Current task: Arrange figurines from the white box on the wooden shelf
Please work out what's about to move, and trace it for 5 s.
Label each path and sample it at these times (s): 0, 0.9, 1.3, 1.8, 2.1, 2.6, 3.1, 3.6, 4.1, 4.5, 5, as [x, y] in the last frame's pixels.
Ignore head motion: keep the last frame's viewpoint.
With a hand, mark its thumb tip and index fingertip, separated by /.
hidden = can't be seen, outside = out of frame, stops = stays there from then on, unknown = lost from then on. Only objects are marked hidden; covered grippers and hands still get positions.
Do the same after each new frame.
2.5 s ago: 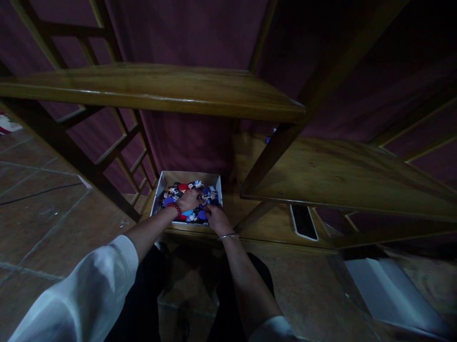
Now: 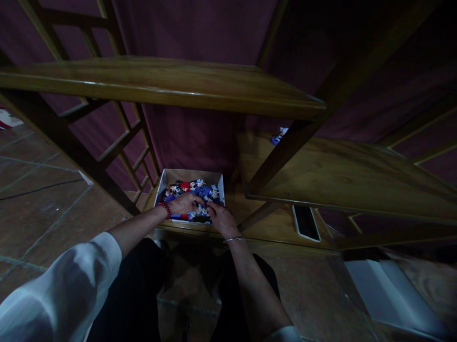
left hand: [198, 211]/[204, 207] [194, 212]/[199, 211] [191, 215]/[195, 214] [194, 215]/[195, 216] [193, 207]/[197, 206] [201, 209]/[199, 209] [200, 209]/[199, 210] [199, 204]/[200, 205] stops
right hand: [209, 209]/[206, 205] [210, 212]/[209, 208] [210, 215]/[208, 210] [207, 218]/[204, 215] [207, 217]/[204, 215] [207, 217]/[205, 216] [207, 217]/[205, 216] [207, 216]/[205, 212] [208, 212]/[206, 202] stops

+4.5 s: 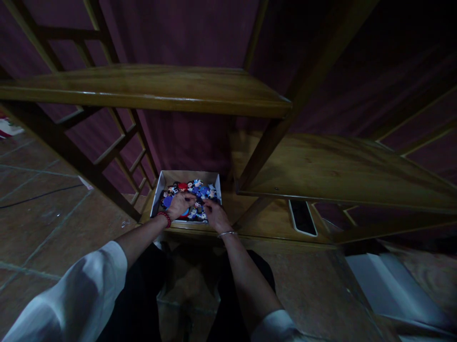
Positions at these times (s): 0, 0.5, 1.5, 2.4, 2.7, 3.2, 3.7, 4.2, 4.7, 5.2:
left hand: [195, 200]/[197, 201] [194, 201]/[196, 202] [192, 200]/[193, 203] [190, 202]/[190, 203] [190, 204]/[190, 205] [191, 208]/[191, 207] [171, 198]/[175, 198] [170, 209]/[172, 208] [166, 215]/[168, 214] [165, 209]/[169, 208]
right hand: [205, 208]/[202, 201] [205, 207]/[202, 201] [207, 204]/[203, 199] [217, 197]/[213, 193] [214, 197]/[211, 193] [196, 207]/[193, 200] [194, 206]/[194, 202] [197, 204]/[196, 198] [184, 210]/[178, 205] [181, 211]/[176, 207]

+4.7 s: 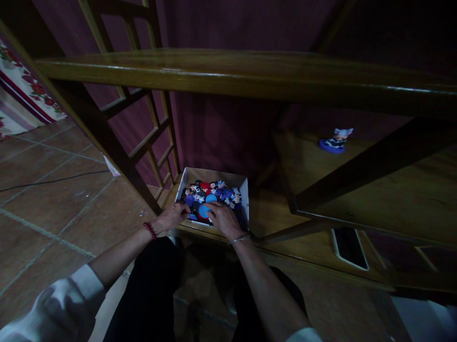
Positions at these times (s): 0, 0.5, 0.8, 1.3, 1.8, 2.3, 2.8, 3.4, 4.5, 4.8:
left hand: [188, 215]/[190, 215] [188, 209]/[191, 208] [195, 201]/[194, 196] [197, 201]/[194, 195] [204, 199]/[201, 194] [208, 200]/[204, 194] [208, 200]/[203, 190] [204, 202]/[203, 192] [217, 209]/[216, 204] [218, 213]/[217, 206]
right hand: [207, 214]/[201, 207] [205, 215]/[199, 209] [207, 215]/[200, 210] [221, 204]/[216, 197] [217, 201]/[213, 193] [225, 195]/[219, 188] [217, 195]/[210, 187] [218, 196]/[214, 192] [224, 194]/[225, 192] [226, 194]/[227, 193]

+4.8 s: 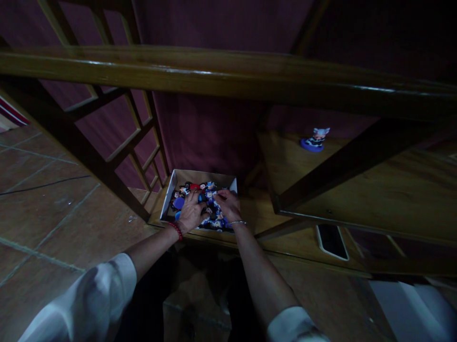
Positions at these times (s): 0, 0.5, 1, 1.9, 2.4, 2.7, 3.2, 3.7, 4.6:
left hand: [208, 214]/[207, 208] [203, 211]/[203, 209] [203, 213]/[201, 212] [210, 204]/[207, 199] [210, 205]/[208, 198] [211, 205]/[210, 200] [209, 204]/[206, 201] [208, 202]/[205, 200] [207, 199]/[203, 199]
right hand: [215, 195]/[217, 194] [222, 193]/[224, 192] [228, 193]/[229, 192] [226, 195]/[227, 193] [224, 194]/[227, 194] [225, 194]/[227, 194] [222, 195]/[222, 191] [217, 196]/[216, 192] [215, 206]/[212, 204]

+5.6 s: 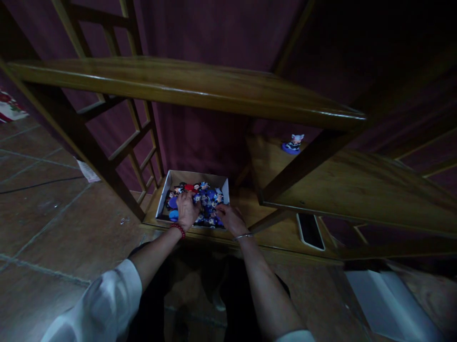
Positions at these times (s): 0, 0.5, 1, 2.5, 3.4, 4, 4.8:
left hand: [197, 201]/[196, 195] [192, 204]/[193, 196] [193, 206]/[193, 197] [194, 209]/[196, 199] [201, 207]/[202, 198] [200, 212]/[202, 206] [204, 214]/[205, 203]
right hand: [218, 212]/[213, 212] [214, 215]/[210, 215] [219, 215]/[214, 214] [218, 211]/[216, 210] [218, 210]/[214, 205] [215, 210]/[210, 207] [209, 212]/[208, 207]

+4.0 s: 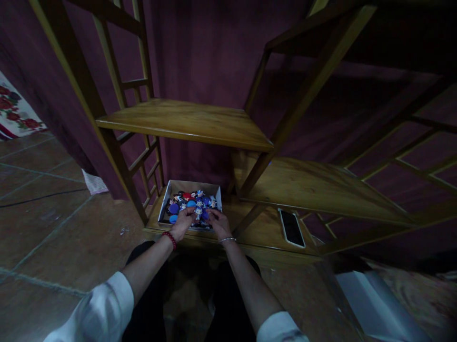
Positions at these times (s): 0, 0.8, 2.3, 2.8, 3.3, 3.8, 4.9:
right hand: [209, 213]/[205, 211] [204, 213]/[203, 210] [205, 219]/[207, 212] [205, 220]/[206, 216] [200, 220]/[202, 218] [199, 221]/[200, 217] [201, 217]/[203, 208]

